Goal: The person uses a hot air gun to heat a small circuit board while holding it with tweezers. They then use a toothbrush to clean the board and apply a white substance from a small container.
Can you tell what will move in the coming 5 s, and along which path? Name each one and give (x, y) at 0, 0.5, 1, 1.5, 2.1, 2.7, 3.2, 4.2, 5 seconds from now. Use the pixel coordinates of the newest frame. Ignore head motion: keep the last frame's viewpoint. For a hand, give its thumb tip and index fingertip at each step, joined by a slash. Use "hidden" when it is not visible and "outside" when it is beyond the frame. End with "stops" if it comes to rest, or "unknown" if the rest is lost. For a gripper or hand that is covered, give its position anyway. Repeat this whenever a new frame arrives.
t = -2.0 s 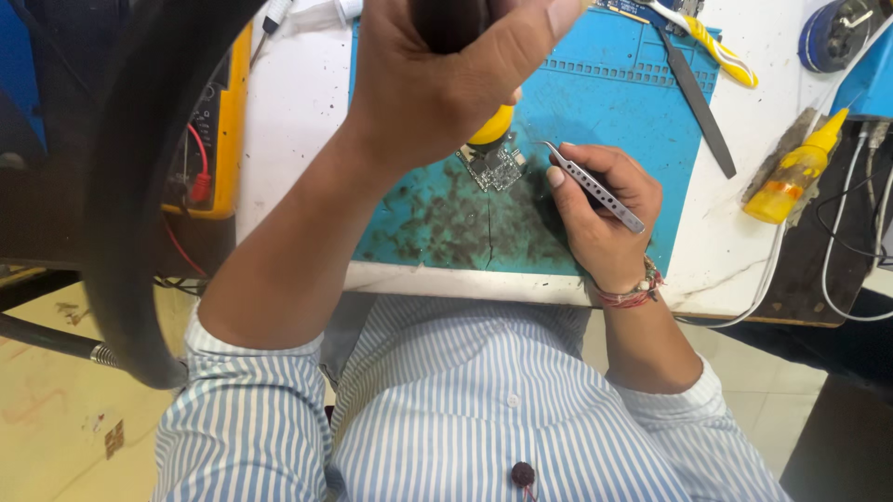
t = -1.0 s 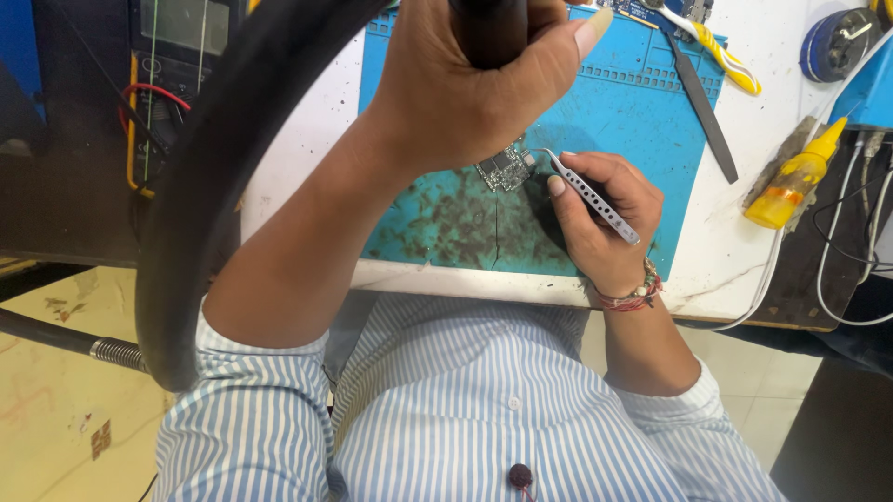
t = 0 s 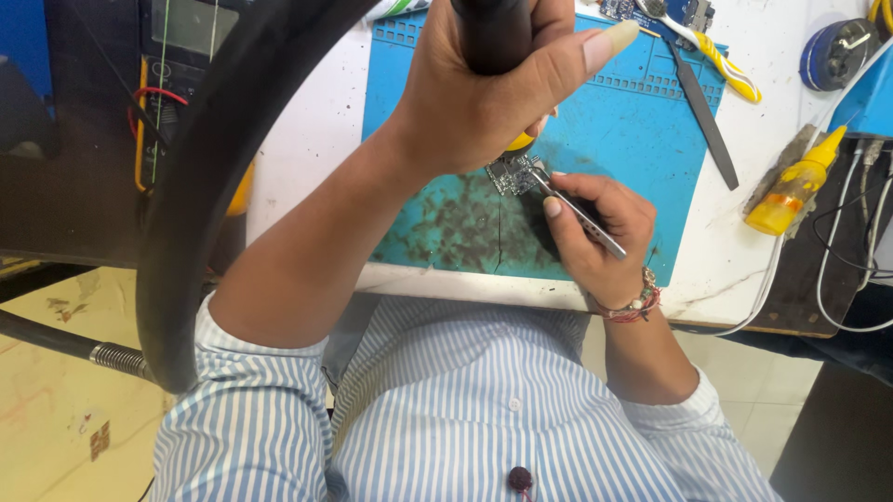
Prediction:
black and yellow hot air gun: (497, 42) (494, 36) (494, 36) (495, 36) (497, 34) (501, 36) (502, 36) (503, 34) (508, 127)
curved metal tweezers: (578, 213) (560, 217) (558, 215) (559, 215) (558, 216) (561, 220) (560, 220) (556, 216) (556, 208)
left hand: (599, 48)/(535, 84) (596, 30)/(530, 88) (598, 31)/(531, 86) (601, 27)/(532, 90) (597, 34)/(536, 88) (599, 31)/(540, 87) (596, 36)/(541, 89) (596, 32)/(553, 82) (573, 28)/(562, 70)
right hand: (553, 199)/(560, 180) (533, 207)/(541, 182) (531, 205)/(539, 177) (530, 206)/(539, 178) (534, 203)/(540, 180) (536, 205)/(543, 187) (534, 205)/(541, 187) (532, 204)/(539, 181) (529, 200)/(536, 177)

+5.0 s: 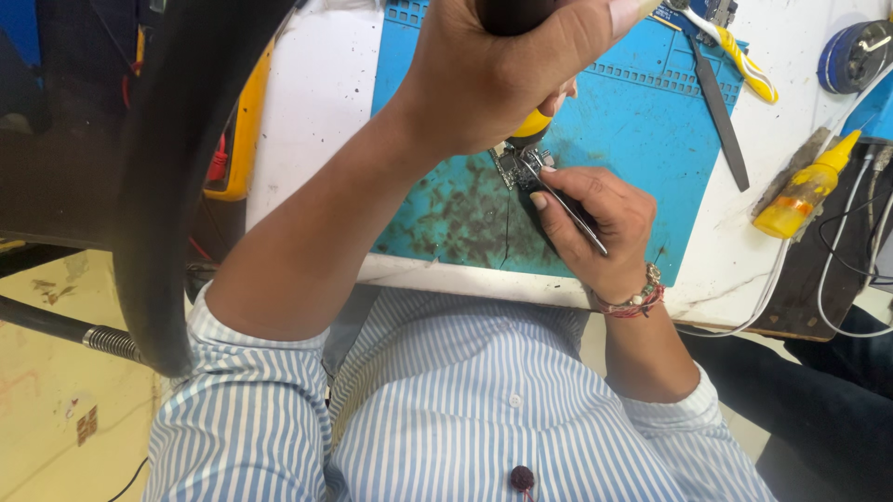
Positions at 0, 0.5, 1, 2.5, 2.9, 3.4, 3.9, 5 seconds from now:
black and yellow hot air gun: (527, 123) (516, 117) hidden (513, 116) (514, 116) (510, 113) (511, 115) (517, 124)
curved metal tweezers: (568, 206) (586, 193) (567, 181) (553, 218) (550, 217) (549, 214) (547, 209) (553, 222)
left hand: (603, 20)/(589, 65) (572, 18)/(594, 29) unknown
right hand: (539, 197)/(549, 173) (548, 202)/(564, 165) (513, 210)/(555, 143) (528, 209)/(541, 181) (524, 210)/(538, 181) (525, 204)/(539, 176) (526, 204)/(538, 176) (531, 207)/(539, 187)

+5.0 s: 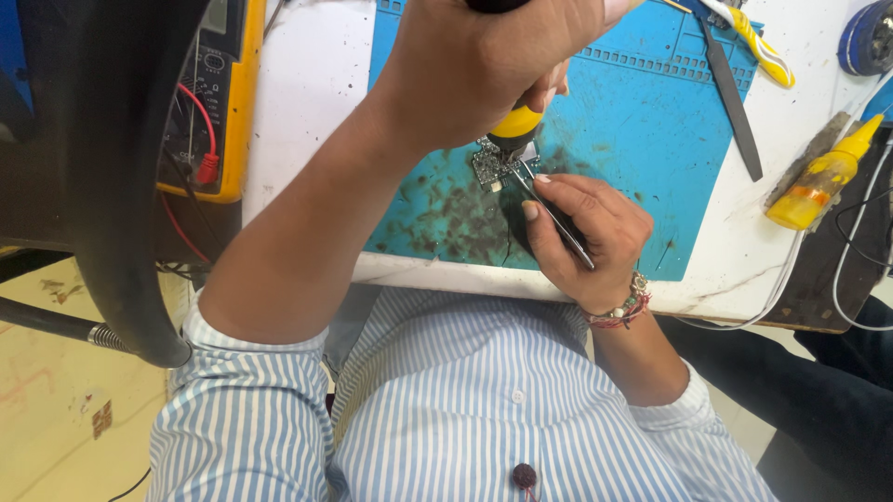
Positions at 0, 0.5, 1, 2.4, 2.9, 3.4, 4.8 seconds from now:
black and yellow hot air gun: (516, 120) (520, 123) (518, 121) (518, 120) (515, 120) (499, 99) (512, 112)
curved metal tweezers: (557, 219) (553, 217) (550, 219) (546, 220) (544, 220) (614, 202) (604, 191)
left hand: (583, 38)/(622, 15) (612, 27)/(603, 51) (601, 39)/(611, 32) (592, 36)/(599, 44) (592, 34)/(608, 34) (547, 11)/(560, 21) (583, 7)/(604, 8)
right hand: (534, 203)/(542, 183) (532, 201)/(540, 180) (530, 203)/(538, 182) (529, 203)/(535, 187) (526, 204)/(532, 189) (590, 190)/(597, 165) (585, 176)/(588, 155)

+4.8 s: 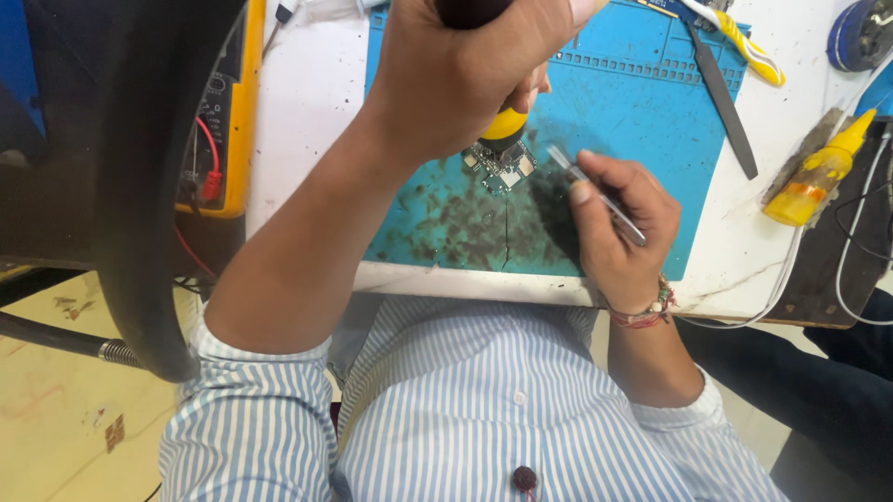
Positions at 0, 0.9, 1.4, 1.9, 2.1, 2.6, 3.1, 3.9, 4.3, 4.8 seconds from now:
curved metal tweezers: (600, 195) (567, 211) (563, 210) stops
left hand: (568, 20)/(590, 20) (572, 31)/(594, 26) (561, 41)/(595, 27) stops
right hand: (581, 181)/(584, 160) (544, 206)/(551, 184) (544, 204)/(548, 185) stops

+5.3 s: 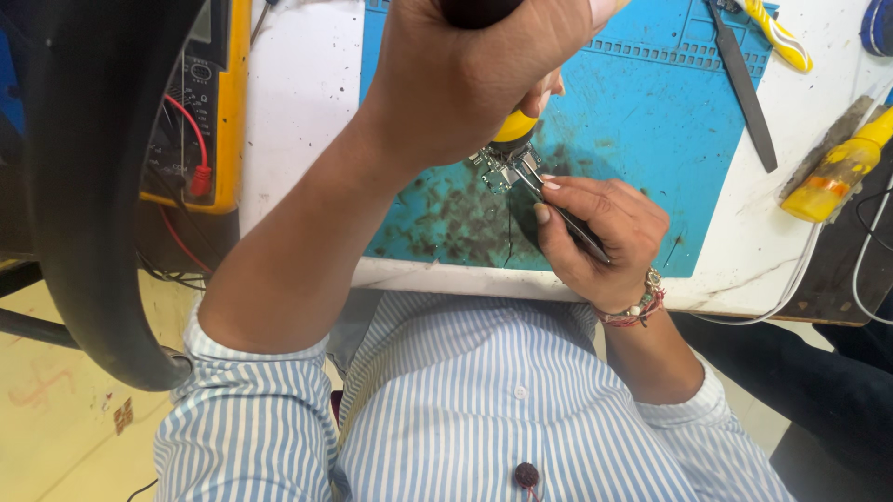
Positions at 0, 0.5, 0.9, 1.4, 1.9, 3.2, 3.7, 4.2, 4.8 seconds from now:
curved metal tweezers: (565, 213) (563, 211) (559, 207) (557, 204) (557, 207) (561, 211) (559, 212) (561, 215) (590, 211)
left hand: (580, 35)/(617, 12) (560, 31)/(600, 14) (562, 26)/(597, 11) (559, 27)/(585, 17) (558, 26)/(589, 15) (566, 31)/(590, 22) (562, 32)/(591, 21) (561, 31)/(589, 20) (593, 26)/(570, 62)
right hand: (545, 204)/(550, 188) (541, 204)/(547, 187) (537, 203)/(545, 183) (535, 201)/(542, 181) (536, 201)/(541, 182) (542, 204)/(545, 185) (540, 205)/(543, 186) (542, 206)/(544, 190) (577, 195)/(582, 185)

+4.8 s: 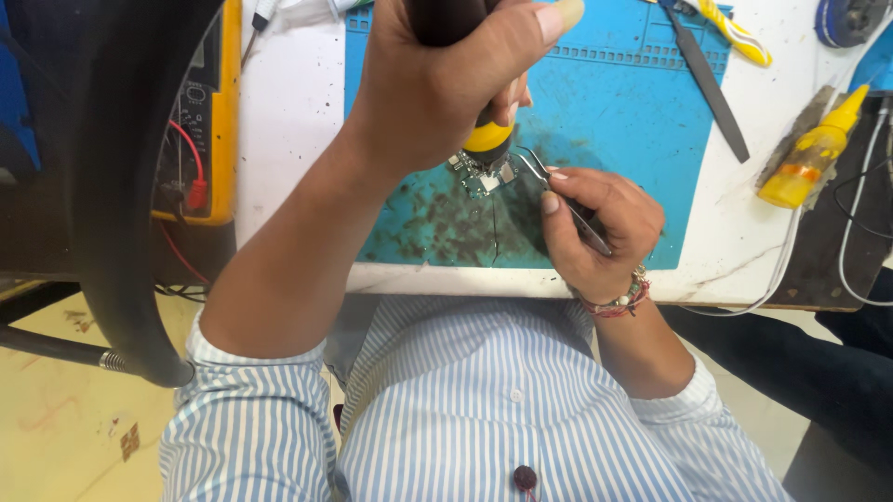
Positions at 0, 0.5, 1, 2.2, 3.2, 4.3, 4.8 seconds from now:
black and yellow hot air gun: (486, 132) (272, 225) outside hidden hidden hidden hidden
curved metal tweezers: (568, 205) (592, 190) (574, 205) (528, 213) stops
left hand: (547, 27)/(531, 60) (124, 267)/(212, 237) outside/(16, 166) (473, 202)/(444, 126) stops
right hand: (555, 191)/(559, 181) (584, 184)/(590, 168) (566, 194)/(573, 179) (513, 209)/(514, 186) (507, 209)/(509, 184) stops

